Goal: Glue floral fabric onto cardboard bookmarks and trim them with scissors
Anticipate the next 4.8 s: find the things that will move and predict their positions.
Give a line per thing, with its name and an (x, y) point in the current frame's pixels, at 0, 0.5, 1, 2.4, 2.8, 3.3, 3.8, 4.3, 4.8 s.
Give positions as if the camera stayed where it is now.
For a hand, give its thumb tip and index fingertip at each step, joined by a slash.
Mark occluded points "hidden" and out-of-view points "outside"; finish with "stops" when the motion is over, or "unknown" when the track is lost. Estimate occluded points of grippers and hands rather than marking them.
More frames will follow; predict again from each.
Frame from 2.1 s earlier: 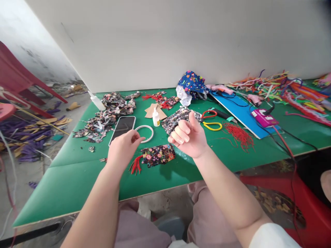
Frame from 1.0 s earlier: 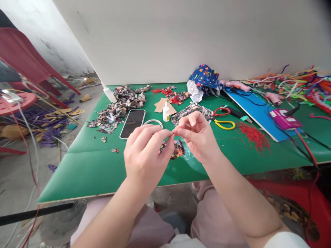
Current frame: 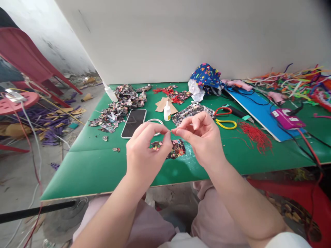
left hand: (165, 134)/(168, 136) (164, 132)/(166, 135) (151, 122)/(150, 126) (160, 133)/(163, 130) (168, 137)/(169, 137) (172, 141)/(175, 141) (168, 140)/(172, 142) (165, 138)/(169, 141) (164, 138)/(168, 141)
right hand: (177, 131)/(197, 131) (180, 129)/(197, 129) (185, 122)/(196, 124) (178, 128)/(187, 126) (188, 122)/(186, 128) (181, 131)/(180, 137) (176, 134)/(177, 136) (173, 136)/(173, 137) (173, 135)/(174, 137)

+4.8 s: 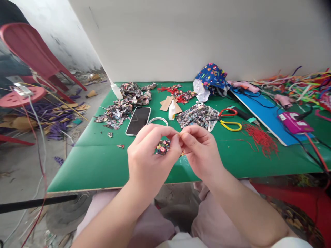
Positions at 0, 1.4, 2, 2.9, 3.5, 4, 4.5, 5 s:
left hand: (172, 136)/(176, 140) (172, 137)/(176, 136) (173, 138)/(177, 138) (170, 137)/(175, 139) (170, 135)/(175, 140) (171, 136)/(174, 139) (172, 134)/(178, 133) (169, 133)/(176, 132)
right hand: (182, 134)/(183, 135) (188, 132)/(195, 124) (184, 134)/(195, 128) (183, 134)/(194, 127) (182, 139)/(188, 134) (184, 134)/(195, 127) stops

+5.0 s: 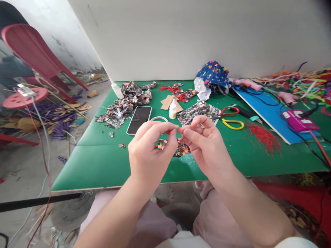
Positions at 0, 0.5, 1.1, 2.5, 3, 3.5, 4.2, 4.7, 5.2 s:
left hand: (170, 132)/(177, 131) (173, 131)/(178, 131) (166, 124)/(172, 122) (189, 136)/(185, 149) (189, 136)/(185, 151) (186, 132)/(185, 149) (188, 135)/(185, 152) (188, 141)/(184, 155) (186, 140)/(184, 155)
right hand: (184, 130)/(196, 126) (184, 131)/(194, 127) (186, 126)/(196, 124) (186, 150)/(199, 129) (188, 146)/(198, 133) (198, 140)/(206, 126) (193, 142)/(213, 131) (193, 142)/(210, 134) (194, 142)/(209, 135)

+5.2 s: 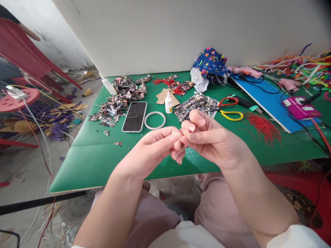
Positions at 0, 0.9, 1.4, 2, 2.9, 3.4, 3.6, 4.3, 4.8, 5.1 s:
left hand: (179, 135)/(178, 151) (179, 139)/(178, 153) (180, 136)/(177, 152) (181, 138)/(179, 151) (178, 129)/(176, 146) (179, 129)/(176, 146) (181, 130)/(178, 142) (178, 126)/(176, 143) (178, 128)/(165, 124) (178, 127)/(167, 126)
right hand: (188, 137)/(205, 128) (186, 139)/(204, 129) (185, 138)/(205, 130) (189, 137)/(207, 128) (186, 131)/(203, 125) (187, 131)/(175, 131) (187, 129)/(179, 131) (185, 126)/(177, 127) (186, 125)/(180, 126) (185, 126)/(177, 128)

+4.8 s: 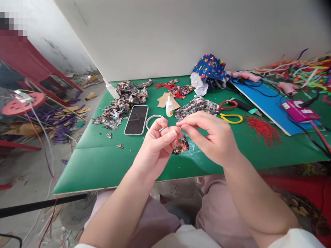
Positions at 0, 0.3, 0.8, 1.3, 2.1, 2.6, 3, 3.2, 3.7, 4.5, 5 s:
red and yellow handled scissors: (223, 112) (223, 112) (223, 112) (223, 112) (223, 112) (223, 112) (223, 112) (223, 112) (219, 111) (233, 103) hidden
left hand: (178, 131)/(166, 128) (178, 130)/(167, 129) (176, 128)/(168, 127) (181, 130)/(172, 127) (183, 136)/(177, 133) (180, 132)/(178, 131) (169, 133)/(166, 141) (159, 132)/(156, 135) (149, 131)/(149, 133) (185, 165)/(178, 140) (191, 163)/(184, 138)
right hand: (186, 128)/(179, 129) (185, 129)/(177, 131) (187, 129)/(180, 129) (181, 138)/(190, 128) (184, 141)/(193, 133) (189, 130)/(199, 121) (220, 101)/(220, 98) (228, 110)/(224, 107) (227, 113)/(220, 108) (236, 117)/(236, 107) (239, 141)/(226, 143)

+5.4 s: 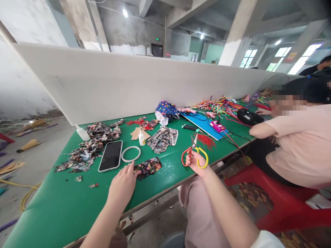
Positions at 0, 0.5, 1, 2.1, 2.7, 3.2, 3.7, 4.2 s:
red and yellow handled scissors: (194, 149) (191, 151) (189, 152) (165, 159) (154, 160) (167, 144) (164, 145) (161, 145)
floral fabric bookmark piece with red tassels: (148, 167) (145, 169) (145, 169) (151, 162) (148, 164) (153, 157) (153, 161) (150, 165)
left hand: (138, 172)/(135, 164) (131, 174)/(132, 166) (131, 177)/(132, 179) (146, 160)/(145, 164) (151, 167)/(151, 163) (152, 168)/(153, 166) (154, 167)/(154, 165) (153, 165)/(153, 162)
right hand: (191, 150)/(189, 153) (189, 150)/(188, 152) (190, 151)/(189, 152) (160, 160)/(164, 155) (157, 165)/(157, 158) (163, 155)/(168, 146) (163, 155)/(165, 147) (158, 154)/(162, 146)

